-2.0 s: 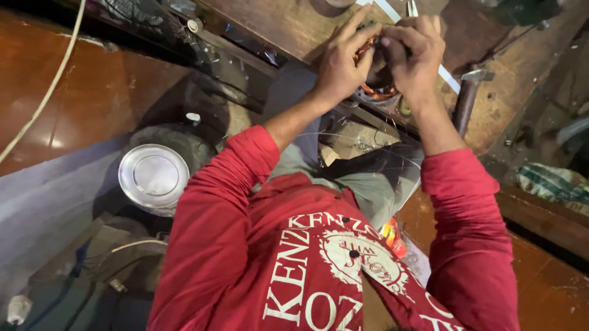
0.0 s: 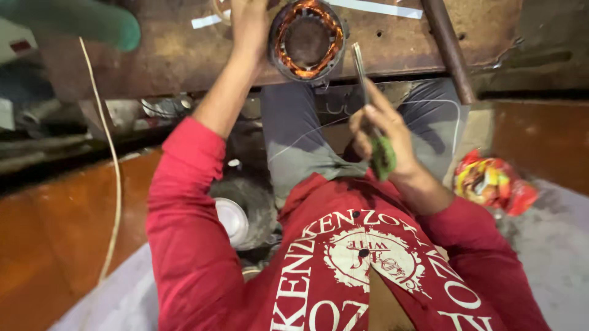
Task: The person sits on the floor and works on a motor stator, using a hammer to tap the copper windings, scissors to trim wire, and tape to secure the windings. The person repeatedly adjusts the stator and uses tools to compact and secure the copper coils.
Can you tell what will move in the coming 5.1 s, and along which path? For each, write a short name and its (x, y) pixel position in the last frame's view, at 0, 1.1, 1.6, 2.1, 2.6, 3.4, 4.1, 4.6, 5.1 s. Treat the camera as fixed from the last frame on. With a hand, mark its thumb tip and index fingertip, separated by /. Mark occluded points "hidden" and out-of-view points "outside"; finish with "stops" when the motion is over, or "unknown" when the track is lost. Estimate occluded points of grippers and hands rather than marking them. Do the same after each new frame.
motor stator with copper windings: (307, 40) (308, 50) (310, 51) (311, 48) (312, 47) (308, 54) (302, 55) (304, 62) (307, 56)
green-handled scissors: (372, 120) (352, 132) (354, 131) (350, 120) (367, 103) (372, 88) (353, 105) (365, 106) (381, 94)
left hand: outside (285, 42)/(289, 14) (285, 40)/(290, 14) (287, 40)/(291, 13) (286, 40)/(292, 13) (297, 36)/outside (301, 39)/(311, 11) (305, 44)/(317, 15) (294, 42)/(294, 0)
right hand: (372, 108)/(364, 78) (352, 119)/(348, 90) (351, 117)/(352, 86) (353, 105)/(345, 79) (367, 87)/(353, 63) (362, 75)/(347, 55) (355, 89)/(342, 69) (350, 70)/(338, 48) (376, 75)/(361, 56)

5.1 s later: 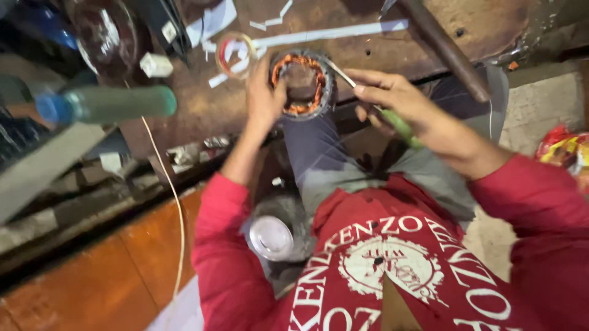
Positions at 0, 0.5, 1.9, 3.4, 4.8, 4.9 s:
motor stator with copper windings: (302, 85) (294, 76) (312, 83) (310, 88) (309, 78) (313, 77)
green-handled scissors: (375, 106) (357, 122) (382, 78) (367, 45) stops
left hand: (288, 76)/(278, 43) (289, 64)/(269, 39) (300, 66)/(289, 43) (301, 81)/(289, 60) (355, 116)/(285, 90) (385, 127)/(314, 107)
right hand: (364, 90)/(351, 74) (356, 109)/(346, 88) (365, 69)/(345, 60) (312, 79)/(299, 55) (324, 51)/(326, 45) (302, 40)/(314, 27)

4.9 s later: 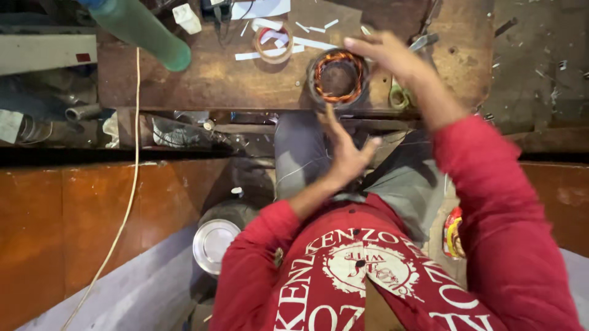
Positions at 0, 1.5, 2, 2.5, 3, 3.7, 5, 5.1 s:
motor stator with copper windings: (338, 79) (334, 69) (330, 69) (336, 71) (328, 77) stops
green-handled scissors: (395, 81) (395, 81) (395, 81) (395, 81) (395, 81) (392, 66) (372, 84) (373, 84)
left hand: (379, 142)/(328, 106) (106, 193)/(122, 168) (329, 110)/(342, 117) (212, 170)/(221, 180) (271, 113)/(283, 116) (297, 156)/(300, 152) (297, 163)/(305, 161) (304, 163)/(310, 161)
right hand: (348, 43)/(350, 41) (322, 100)/(319, 85) (324, 194)/(318, 182) (338, 105)/(335, 78) (292, 168)/(292, 161) (400, 93)/(400, 61) (372, 116)/(367, 89) (350, 135)/(345, 114)

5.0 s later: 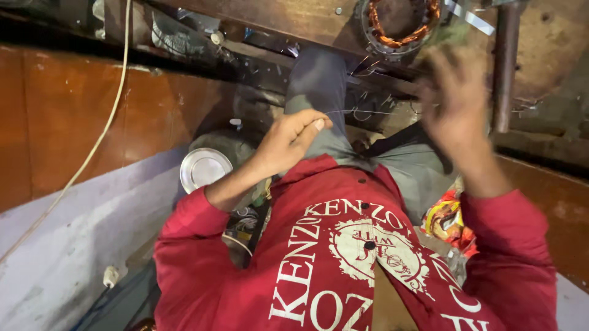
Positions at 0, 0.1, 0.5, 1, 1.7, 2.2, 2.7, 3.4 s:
green-handled scissors: (446, 39) (448, 38) (447, 46) (445, 55) (449, 37) (477, 34) stops
short piece of thin copper wire: hidden hidden hidden hidden hidden (378, 127) (365, 124) (366, 118)
left hand: (322, 118)/(329, 118) (329, 120)/(335, 119) (334, 110)/(339, 112) (341, 121)/(344, 124) (365, 144)/(371, 147) (367, 132)/(371, 134) (358, 132)/(356, 127) (350, 132)/(366, 111)
right hand: (425, 80)/(436, 43) (390, 98)/(398, 70) (390, 78)/(407, 53) (437, 60)/(435, 42) (418, 92)/(461, 26) (392, 135)/(393, 119) (369, 135)/(372, 127) (366, 122)/(363, 124)

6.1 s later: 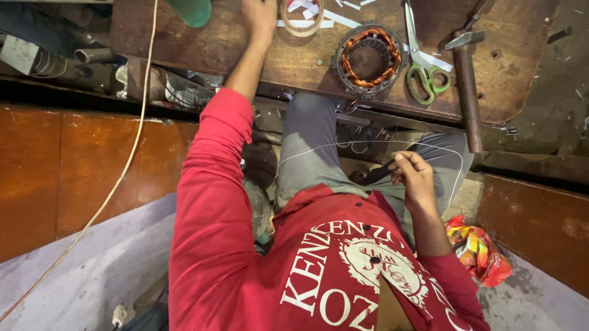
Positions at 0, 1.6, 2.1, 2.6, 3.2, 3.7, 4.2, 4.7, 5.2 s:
left hand: outside (335, 117)/(329, 101) (339, 103)/(345, 121) (308, 44)/(328, 22) (333, 46)/(349, 33) (334, 36)/(352, 34) (324, 42)/(341, 34) (331, 41)/(345, 42) (298, 51)/(317, 48)
right hand: (400, 157)/(395, 155) (385, 134)/(392, 122) (395, 151)/(389, 139) (460, 117)/(458, 113) (417, 122)/(416, 118) (409, 122)/(408, 118) (413, 115)/(411, 110) (414, 123)/(413, 119) (409, 120)/(408, 116)

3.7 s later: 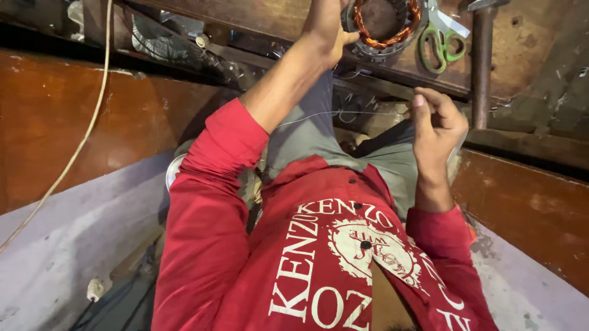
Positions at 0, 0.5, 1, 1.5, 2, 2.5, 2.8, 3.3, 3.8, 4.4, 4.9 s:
motor stator with copper windings: (385, 20) (385, 20) (385, 20) (385, 20) (402, 26) (387, 7) (386, 18) (385, 23) (385, 17) (385, 30) (391, 19)
left hand: outside outside outside outside (347, 56)/(379, 25) (366, 46)/(368, 36) (366, 54)/(371, 39) (373, 28)/outside (377, 27)/outside (355, 35)/(349, 3) (353, 24)/outside
right hand: (419, 97)/(418, 92) (425, 89)/(423, 83) (423, 98)/(422, 93) (418, 94)/(416, 89) (366, 65)/(382, 40) (381, 54)/(381, 41) (384, 56)/(386, 42) (391, 6)/outside (398, 13)/(393, 3) (384, 28)/(375, 9) (399, 9)/outside

